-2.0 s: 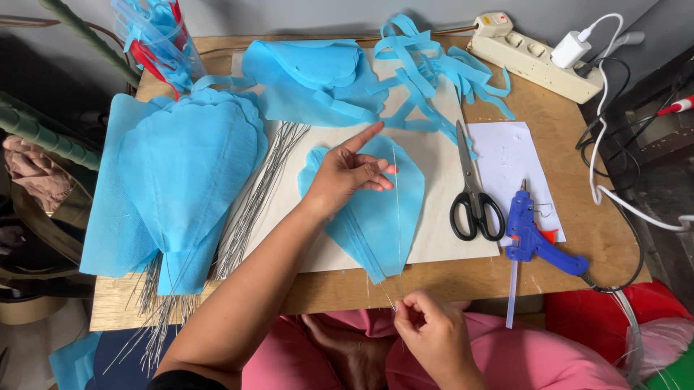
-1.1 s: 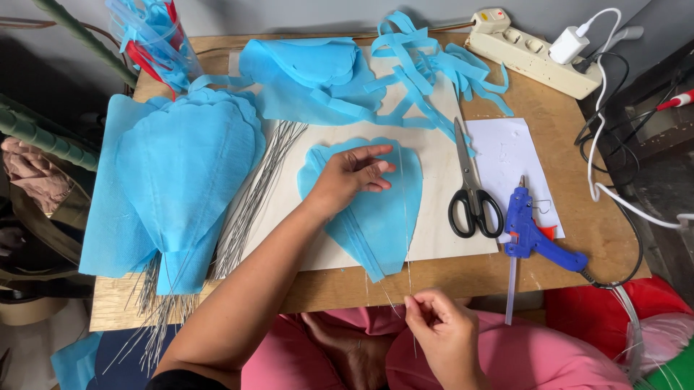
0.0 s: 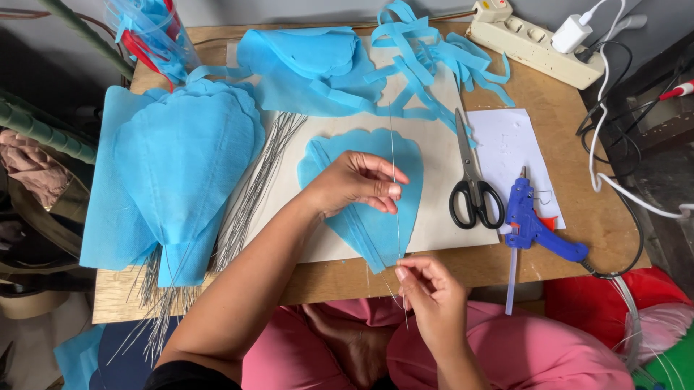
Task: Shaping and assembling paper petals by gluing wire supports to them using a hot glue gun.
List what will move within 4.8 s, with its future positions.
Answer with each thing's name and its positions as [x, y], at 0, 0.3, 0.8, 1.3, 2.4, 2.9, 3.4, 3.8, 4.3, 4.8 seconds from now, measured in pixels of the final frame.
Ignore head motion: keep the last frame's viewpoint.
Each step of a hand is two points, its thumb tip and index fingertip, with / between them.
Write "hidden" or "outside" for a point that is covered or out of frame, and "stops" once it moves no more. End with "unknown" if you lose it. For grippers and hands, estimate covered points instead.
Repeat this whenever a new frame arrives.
thin metal wire: [398, 219] [397, 222] [392, 211] [395, 219] [389, 213] [416, 234] [402, 223] [393, 223] [396, 216] [396, 217]
left hand: [396, 192]/[405, 182] [392, 181]/[397, 170] [393, 178]/[394, 167] [394, 181]/[396, 168] [387, 174]/[398, 153] [380, 178]/[383, 153] [383, 189]/[389, 156] [386, 189]/[389, 157] [390, 185]/[385, 148] [396, 188]/[386, 147]
right hand: [400, 274]/[398, 267] [402, 248]/[400, 244] [398, 235]/[395, 216] [398, 240]/[397, 218] [440, 225]/[475, 203] [412, 252]/[415, 235] [402, 251]/[406, 237] [393, 250]/[395, 237] [394, 238]/[396, 227] [395, 240]/[396, 230]

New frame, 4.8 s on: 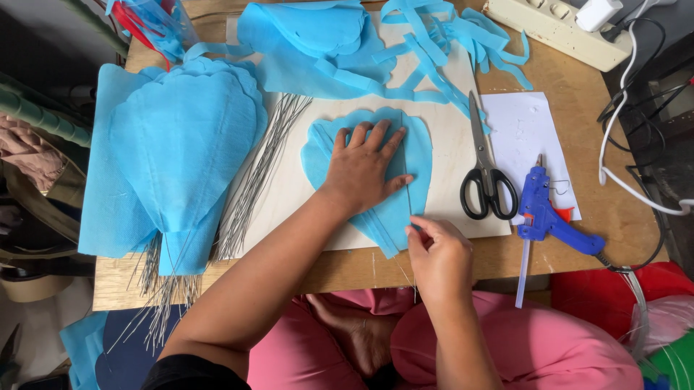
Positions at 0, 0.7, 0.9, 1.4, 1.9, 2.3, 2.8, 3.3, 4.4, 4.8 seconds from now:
left hand: [410, 175]/[399, 131] [414, 178]/[400, 129] [414, 179]/[401, 130] [415, 179]/[400, 129] [415, 180]/[400, 129] [418, 201]/[403, 129] [416, 212]/[403, 129] [415, 210]/[403, 130] [415, 213]/[403, 129] [415, 216]/[404, 129]
right hand: [408, 230]/[410, 220] [418, 269]/[421, 260] [415, 270]/[418, 262] [415, 265]/[416, 260] [414, 265]/[416, 262] [415, 265]/[417, 261] [418, 266]/[420, 263] [417, 265]/[418, 263] [417, 265]/[419, 263] [419, 262]/[426, 260]

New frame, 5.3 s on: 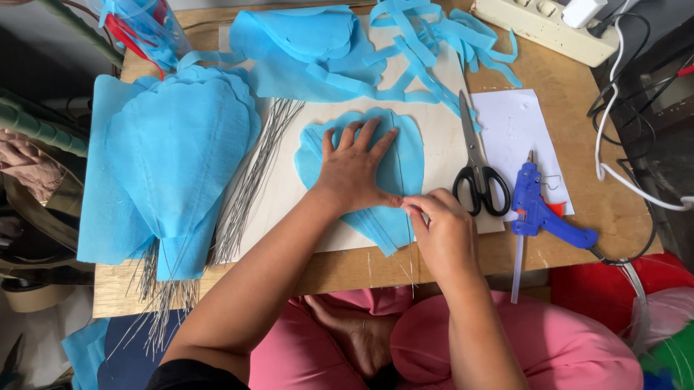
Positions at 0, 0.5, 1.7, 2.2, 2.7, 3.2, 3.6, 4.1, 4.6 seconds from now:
blue hot glue gun: [532, 209] [532, 209] [532, 209] [532, 209] [532, 209] [537, 208] [554, 201] [532, 157] [450, 97]
right hand: [411, 211]/[405, 201] [407, 214]/[413, 206] [420, 199]/[404, 162] [416, 195]/[403, 161] [416, 196]/[404, 162] [554, 237]/[566, 202] [560, 232]/[570, 197] [534, 186]/[532, 150] [446, 113]/[455, 134]

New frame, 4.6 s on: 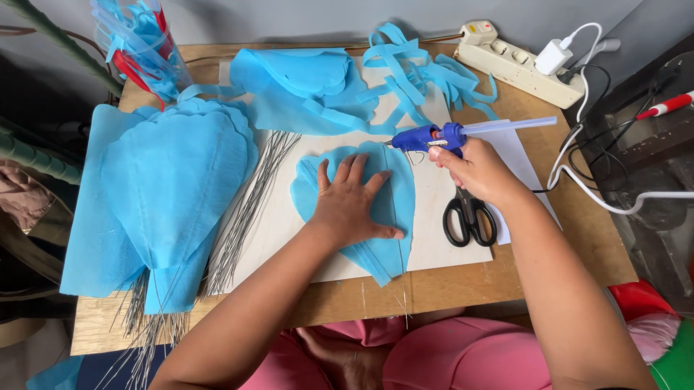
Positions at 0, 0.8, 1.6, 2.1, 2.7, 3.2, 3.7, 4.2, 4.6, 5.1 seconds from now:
blue hot glue gun: [439, 139] [431, 150] [434, 165] [438, 162] [440, 160] [434, 160] [437, 155] [436, 193] [524, 181] [514, 196]
right hand: [435, 152]/[442, 171] [424, 164]/[435, 156] [425, 178]/[435, 165] [430, 176]/[445, 169] [431, 173]/[445, 167] [429, 176]/[444, 170] [432, 172]/[446, 163] [455, 205]/[452, 181] [526, 208]/[536, 182] [525, 203]/[519, 181]

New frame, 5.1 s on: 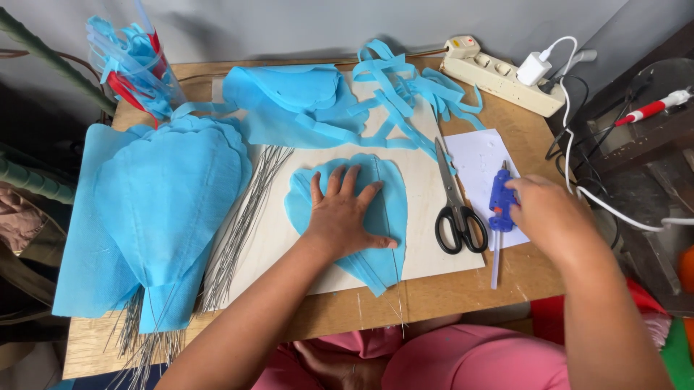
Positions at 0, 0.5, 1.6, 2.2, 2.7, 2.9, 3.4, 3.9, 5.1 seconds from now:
blue hot glue gun: [503, 204] [504, 208] [508, 186] [519, 185] [531, 161] [496, 179] [486, 195] stops
long blue paper strip: [352, 138] [352, 138] [352, 138] [352, 138] [352, 138] [352, 138] [355, 140] [353, 139] [432, 269]
right hand: [514, 210]/[508, 189] [460, 137]/[458, 137] [528, 215]/[520, 188] [546, 209]/[533, 180] [539, 190]/[528, 172] [516, 204]/[510, 173] [431, 153]/[423, 145] [411, 137]/[407, 133] [429, 187]/[422, 187]

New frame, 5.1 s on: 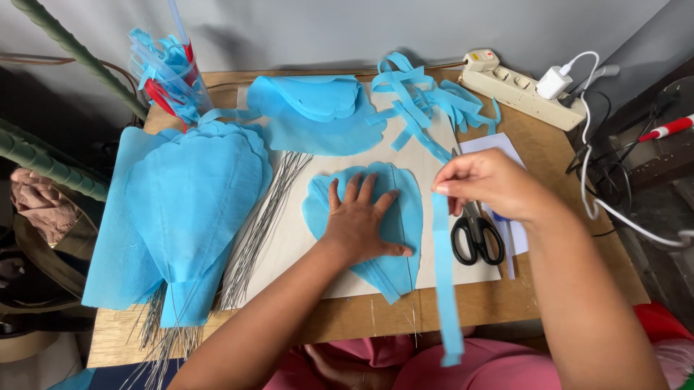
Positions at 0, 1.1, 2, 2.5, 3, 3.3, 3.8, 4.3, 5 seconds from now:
long blue paper strip: [446, 276] [410, 235] [409, 231] [409, 230] [410, 228] [408, 229] stops
right hand: [444, 195]/[437, 195] [397, 169]/[393, 165] [399, 175]/[392, 168] [402, 172]/[392, 168] [413, 166]/[394, 164] [400, 168]/[398, 176] [408, 189]/[392, 182] [397, 186]/[392, 181] [411, 194]/[393, 178]

